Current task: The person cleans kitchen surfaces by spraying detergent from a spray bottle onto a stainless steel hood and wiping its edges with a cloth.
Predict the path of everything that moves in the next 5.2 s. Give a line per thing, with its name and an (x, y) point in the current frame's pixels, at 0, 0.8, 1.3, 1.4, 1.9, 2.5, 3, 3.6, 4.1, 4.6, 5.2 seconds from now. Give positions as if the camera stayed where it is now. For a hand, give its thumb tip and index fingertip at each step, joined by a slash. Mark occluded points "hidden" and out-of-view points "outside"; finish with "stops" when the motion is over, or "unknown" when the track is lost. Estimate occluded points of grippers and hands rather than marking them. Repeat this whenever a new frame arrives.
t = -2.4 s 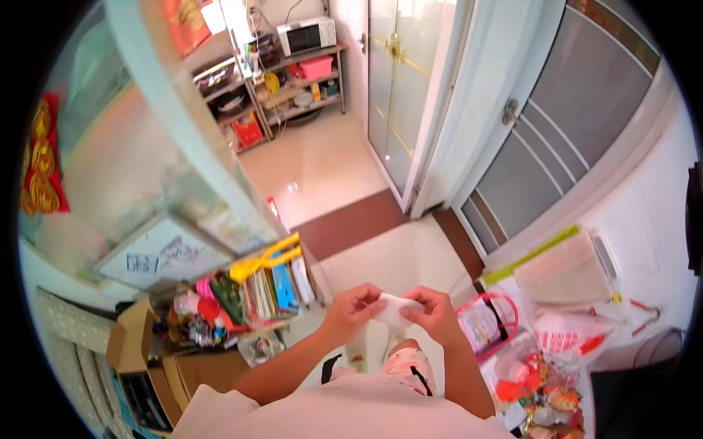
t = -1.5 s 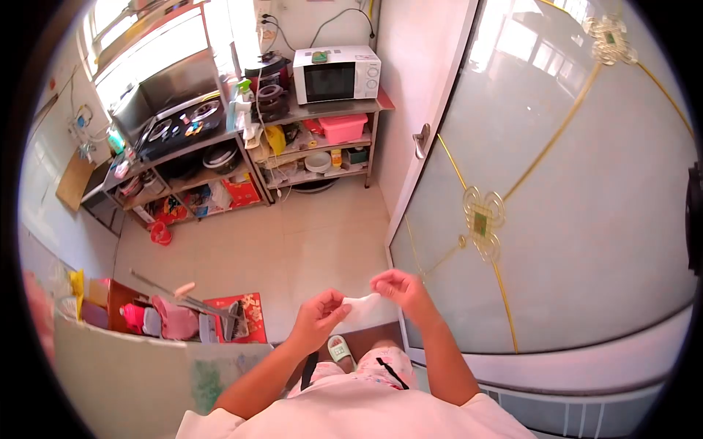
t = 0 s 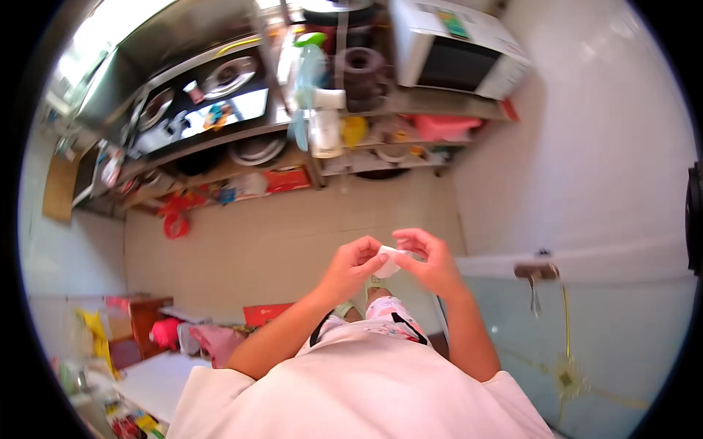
white wipe cloth: (388, 261) (238, 231) (249, 209) (248, 207) (175, 190) (111, 164) (118, 146) (86, 180) (76, 183) (74, 162) (75, 131)
white and green spray bottle: hidden (113, 152) (113, 152) (113, 152) (113, 152) (113, 152) (113, 152) (113, 150) (88, 169) (104, 139) (95, 126)
left hand: (388, 258)/(388, 257) (225, 236)/(229, 235) (240, 210)/(243, 210) (238, 207)/(241, 208) (169, 194)/(172, 195) (106, 163)/(107, 164) (115, 146)/(116, 145) (84, 181)/(85, 183) (78, 191)/(77, 182) (98, 150)/(93, 133) (74, 134)/(76, 133)
right hand: (396, 261)/(397, 239) (241, 231)/(241, 224) (249, 206)/(253, 201) (250, 206)/(253, 200) (173, 186)/(180, 181) (111, 160)/(115, 158) (119, 145)/(122, 142) (103, 154)/(104, 144) (78, 165)/(78, 158) (82, 143)/(84, 126) (79, 126)/(76, 117)

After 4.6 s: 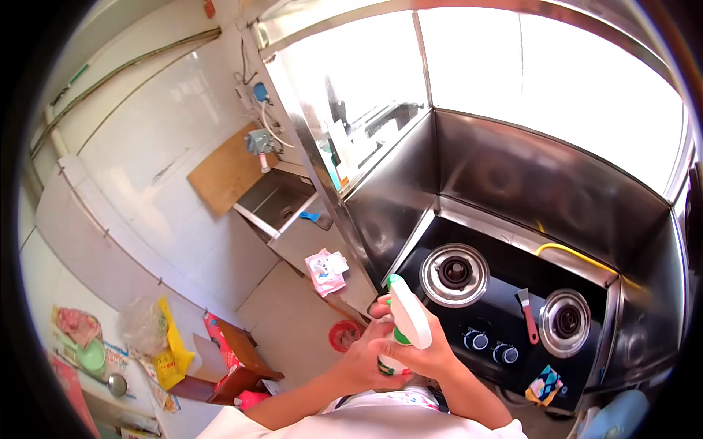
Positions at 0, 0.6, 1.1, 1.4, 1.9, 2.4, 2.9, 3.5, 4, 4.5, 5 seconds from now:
white wipe cloth: (300, 283) (354, 279) (372, 279) (386, 288) (393, 302) (419, 285) (432, 277) (438, 270) (431, 277) (442, 275) (446, 271)
white and green spray bottle: (402, 326) (408, 308) (410, 281) (425, 286) (448, 290) (457, 280) (472, 256) (482, 249) (478, 266) (481, 263) (477, 278)
left hand: (406, 376)/(401, 323) (356, 298)/(352, 279) (373, 301)/(377, 287) (382, 303)/(385, 288) (386, 305)/(389, 298) (414, 287)/(422, 281) (431, 276)/(442, 274) (434, 268)/(447, 269) (420, 274)/(431, 273) (438, 276)/(447, 276) (436, 269)/(447, 267)
right hand: (375, 343)/(388, 296) (390, 310)/(386, 274) (391, 277)/(384, 255) (412, 279)/(405, 257) (433, 285)/(428, 260) (442, 268)/(442, 245) (462, 240)/(465, 214) (472, 228)/(478, 198) (470, 248)/(474, 220) (482, 244)/(483, 222) (477, 262)/(473, 243)

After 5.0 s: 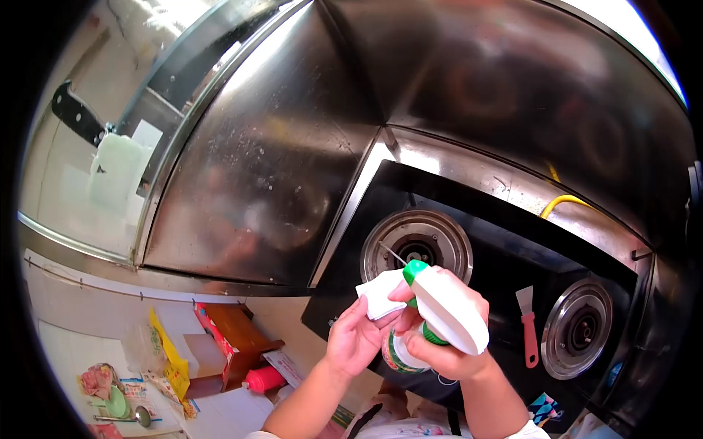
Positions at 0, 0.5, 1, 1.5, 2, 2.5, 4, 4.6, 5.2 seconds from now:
white wipe cloth: (381, 293) (367, 327) (355, 339) (357, 328) (378, 335) (346, 355) hidden (204, 225) (193, 190)
white and green spray bottle: (431, 320) (392, 349) (366, 362) (397, 347) (415, 349) (352, 377) (210, 251) (194, 236) (183, 202)
steel bowl with a red straw: hidden hidden hidden hidden hidden hidden (294, 186) (217, 193) (210, 169)
left hand: (361, 293)/(383, 284) (353, 326)/(377, 316) (342, 338)/(363, 329) (336, 329)/(357, 320) (360, 339)/(380, 329) (345, 360)/(358, 349) (220, 270)/(212, 242) (205, 253)/(198, 228) (188, 214)/(187, 190)
right hand: (410, 336)/(405, 289) (378, 364)/(371, 329) (358, 373)/(349, 341) (383, 352)/(385, 312) (401, 346)/(407, 317) (347, 368)/(343, 352) (293, 220)/(298, 222) (231, 224)/(236, 225) (216, 197)/(218, 199)

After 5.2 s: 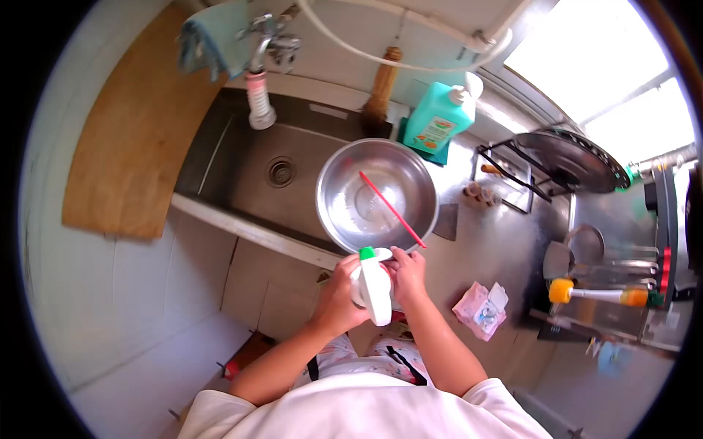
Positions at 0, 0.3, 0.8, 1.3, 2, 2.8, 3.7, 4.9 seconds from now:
white wipe cloth: (381, 254) (390, 263) (416, 268) (378, 236) (374, 256) (380, 242) hidden (556, 382)
white and green spray bottle: (372, 286) (377, 291) (405, 289) (407, 289) (407, 289) (407, 289) (407, 291) (562, 375)
steel bowl with a red straw: (377, 195) (410, 208) (444, 205) (446, 200) (436, 201) (428, 202) (435, 203) (435, 203)
blue-handled scraper: (445, 222) (445, 222) (445, 222) (445, 222) (445, 222) (445, 222) (457, 261) (569, 368)
left hand: (383, 304)/(363, 258) (385, 309)/(380, 265) (404, 303)/(403, 268) (380, 247)/(380, 232) (378, 262)/(384, 248) (389, 248)/(385, 244) (413, 311)/(415, 287) (555, 387)/(565, 376)
right hand: (393, 248)/(395, 251) (414, 256)/(411, 256) (445, 249)/(438, 249) (446, 246)/(439, 247) (442, 243)/(437, 246) (429, 272)/(421, 274) (434, 268)/(446, 276) (554, 386)/(581, 368)

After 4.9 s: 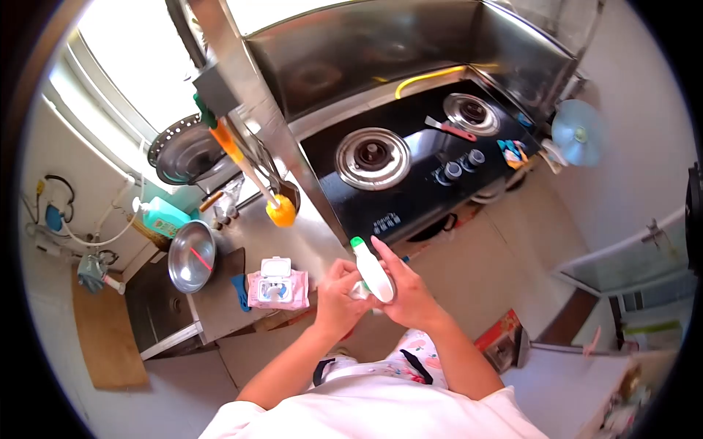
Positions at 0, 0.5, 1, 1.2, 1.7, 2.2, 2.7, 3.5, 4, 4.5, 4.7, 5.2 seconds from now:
white wipe cloth: (360, 291) (417, 208) (382, 214) (375, 199) (368, 168) (362, 140) (357, 116) hidden hidden (306, 94) hidden hidden
white and green spray bottle: (372, 273) (422, 188) (408, 174) (398, 181) (401, 175) (402, 125) (379, 78) (317, 67) (318, 57) (328, 54) (332, 48) (353, 44)
left hand: (383, 294)/(373, 271) (439, 204)/(415, 197) (381, 214)/(379, 217) (380, 197)/(371, 199) (399, 203)/(395, 205) (391, 175)/(391, 171) (349, 120)/(356, 120) (316, 108)/(319, 99) (308, 96)/(313, 88) (298, 101)/(301, 94) (322, 87)/(324, 80) (339, 84)/(348, 75)
right hand: (378, 295)/(376, 239) (433, 202)/(415, 158) (400, 182)/(393, 161) (395, 187)/(384, 166) (403, 179)/(392, 169) (394, 134)/(385, 114) (371, 80)/(357, 57) (309, 63)/(306, 52) (311, 56)/(309, 45) (321, 57)/(316, 44) (326, 48)/(323, 36) (346, 46)/(343, 33)

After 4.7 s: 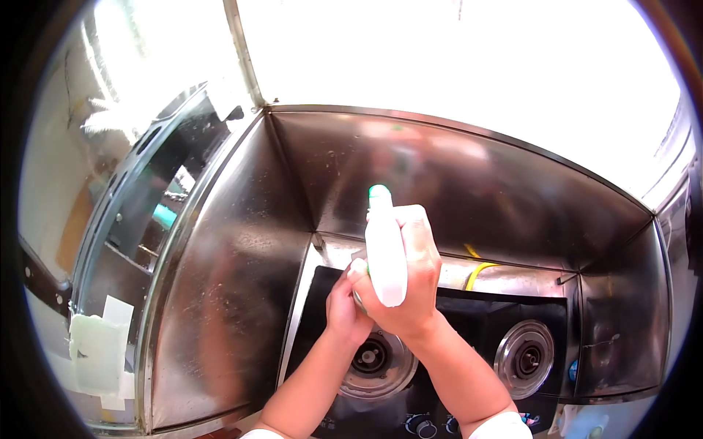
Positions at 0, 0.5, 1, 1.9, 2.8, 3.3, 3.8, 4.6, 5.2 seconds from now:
white wipe cloth: hidden hidden hidden (483, 346) (488, 368) (483, 367) (485, 372) (487, 381) (426, 373)
white and green spray bottle: (382, 252) (425, 269) (478, 278) (523, 357) (492, 403) (488, 402) (493, 398) (490, 411) (546, 339)
left hand: (353, 267)/(368, 250) (381, 274)/(406, 265) (424, 276)/(448, 267) (494, 334)/(498, 321) (504, 370)/(512, 352) (497, 367)/(498, 348) (491, 371)/(484, 363) (500, 386)/(513, 357) (448, 354)/(442, 345)
right hand: (363, 259)/(376, 224) (403, 275)/(421, 238) (448, 279)/(469, 246) (527, 368)/(512, 320) (508, 405)/(485, 394) (498, 395)/(472, 381) (485, 400)/(474, 378) (517, 417)/(492, 399) (527, 320)/(550, 303)

